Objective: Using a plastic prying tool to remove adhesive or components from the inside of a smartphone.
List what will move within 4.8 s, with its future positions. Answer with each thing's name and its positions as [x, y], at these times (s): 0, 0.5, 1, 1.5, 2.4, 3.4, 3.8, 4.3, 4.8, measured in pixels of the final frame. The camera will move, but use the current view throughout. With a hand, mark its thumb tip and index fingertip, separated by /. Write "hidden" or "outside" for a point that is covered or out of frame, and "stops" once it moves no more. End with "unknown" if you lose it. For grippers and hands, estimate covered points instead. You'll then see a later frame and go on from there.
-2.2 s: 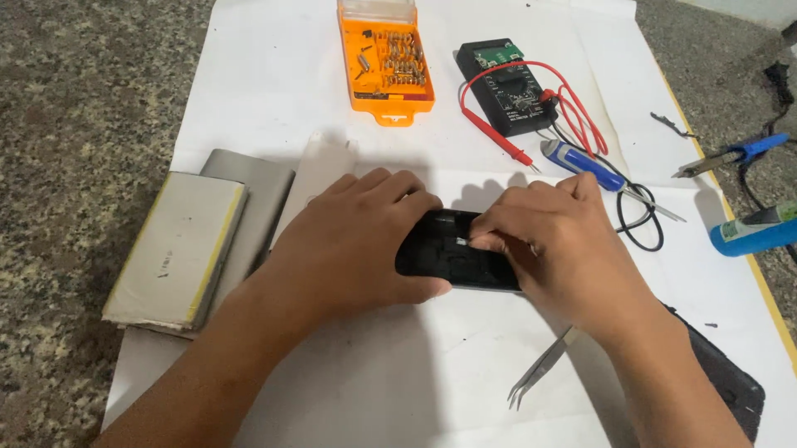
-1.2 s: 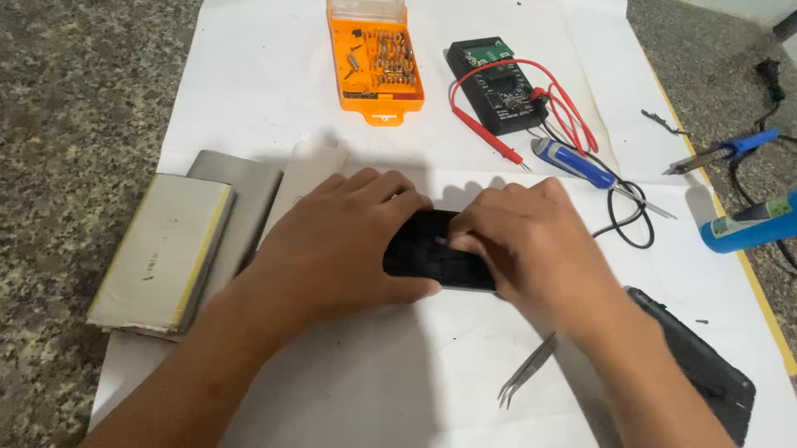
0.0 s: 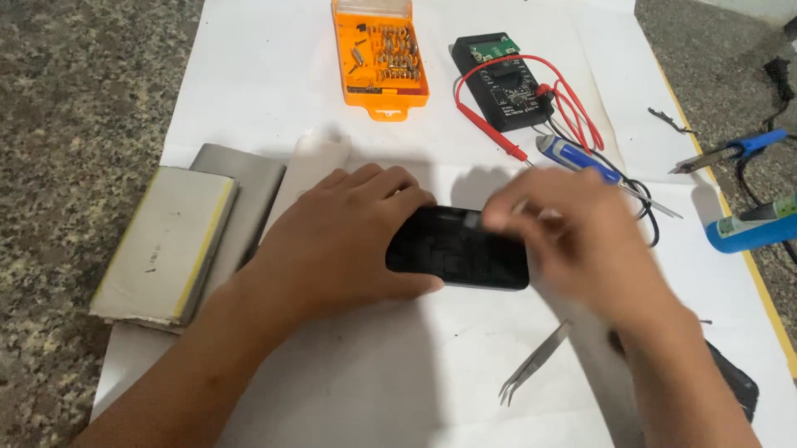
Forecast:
pink pen-shaped prying tool: [492, 223] [509, 215] [474, 238] stops
right hand: [506, 211]/[494, 229] [496, 229]/[523, 228] [470, 246]/[466, 243] [460, 243]/[452, 245] [460, 236]/[449, 239] [457, 242]/[455, 244] [457, 247]/[457, 247] [468, 240]/[464, 240] [461, 245]/[462, 242]

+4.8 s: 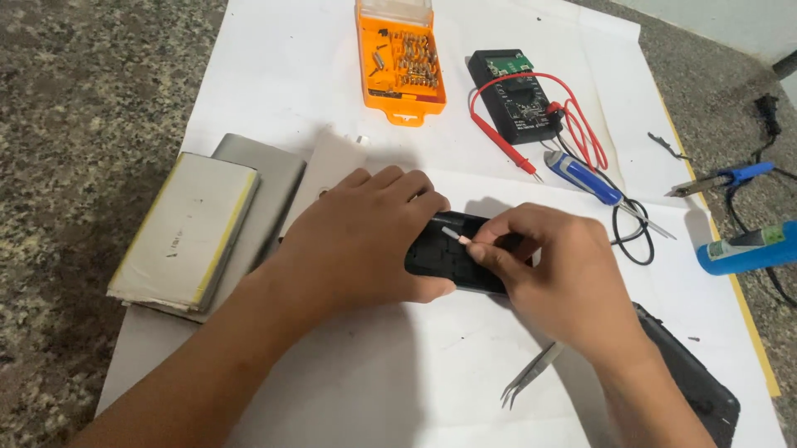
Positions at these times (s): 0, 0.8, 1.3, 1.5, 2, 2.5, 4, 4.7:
pink pen-shaped prying tool: [488, 248] [486, 250] [484, 247] [486, 246] [484, 242] [483, 242] [473, 237] [471, 241]
right hand: [479, 253]/[479, 250] [480, 252]/[476, 251] [477, 247]/[476, 248] [479, 246]/[473, 246] [481, 241]/[475, 241] [475, 239]/[476, 242] [470, 235]/[469, 241] [475, 246]/[473, 249]

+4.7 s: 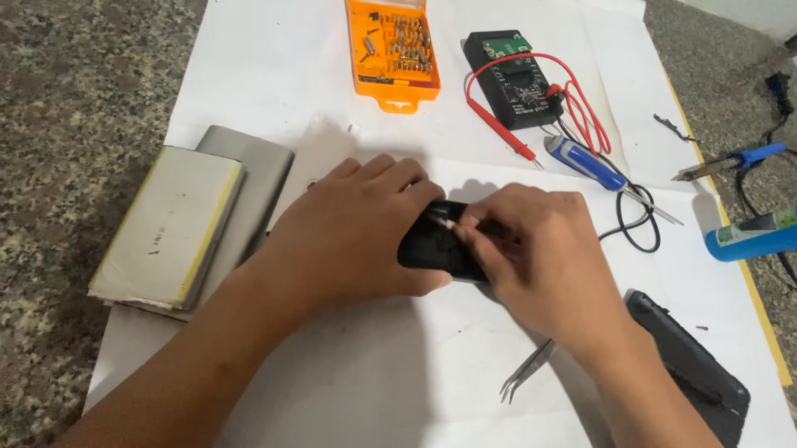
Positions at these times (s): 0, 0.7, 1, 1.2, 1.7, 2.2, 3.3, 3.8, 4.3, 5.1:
black smartphone: [441, 243] [451, 232] [455, 242] [453, 241] [464, 242] [474, 235] [493, 269] [490, 266] [479, 256] [488, 257]
pink pen-shaped prying tool: [464, 229] [480, 228] [479, 228] [473, 233] [487, 229] [534, 188] [560, 224] [568, 209] [554, 231] [552, 191]
left hand: [437, 276]/[425, 213] [466, 268]/[422, 221] [467, 301]/[426, 231] [452, 288]/[427, 232] [464, 286]/[436, 236] [466, 293]/[439, 209] [480, 345]/[472, 223] [476, 342]/[483, 226] [447, 314]/[463, 244] [474, 326]/[470, 208]
right hand: [468, 234]/[467, 237] [483, 232]/[477, 233] [480, 232]/[478, 236] [473, 237]/[473, 247] [487, 233]/[483, 242] [537, 185]/[536, 183] [537, 220]/[506, 238] [542, 198]/[520, 220] [506, 242]/[507, 236] [504, 207]/[517, 213]

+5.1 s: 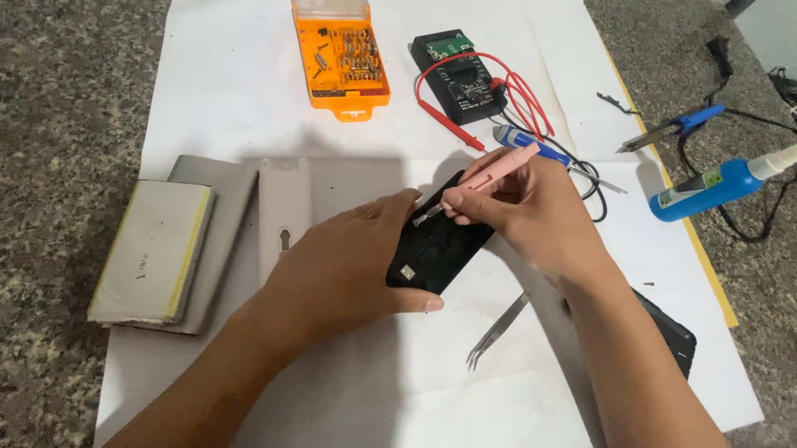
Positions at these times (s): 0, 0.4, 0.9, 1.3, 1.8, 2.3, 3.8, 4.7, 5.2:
pink pen-shaped prying tool: [486, 177] [492, 175] [500, 171] [501, 169] [501, 168] [503, 167] [516, 153] [512, 160] [515, 160]
right hand: [445, 196]/[458, 200] [452, 191]/[464, 192] [457, 188]/[469, 190] [463, 187]/[472, 191] [466, 187]/[482, 182] [466, 187]/[483, 186] [478, 167]/[494, 167] [475, 173]/[473, 182] [481, 171]/[478, 181]

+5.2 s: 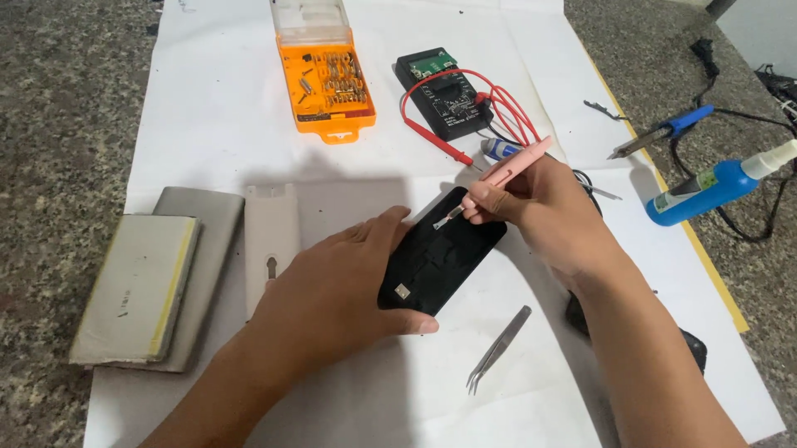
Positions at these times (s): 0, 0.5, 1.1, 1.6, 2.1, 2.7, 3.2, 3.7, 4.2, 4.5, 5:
pink pen-shaped prying tool: [503, 175] [513, 168] [511, 165] [518, 159] [519, 156] [516, 159] [515, 160] [505, 164] [515, 158] [509, 159] [516, 153]
right hand: [470, 189]/[468, 198] [483, 175]/[485, 189] [482, 176]/[489, 179] [486, 170]/[499, 172] [482, 165]/[494, 172] [483, 173]/[499, 174] [482, 176]/[499, 172] [470, 181]/[488, 184] [483, 173]/[499, 175] [478, 176]/[493, 173] [480, 171]/[500, 170]

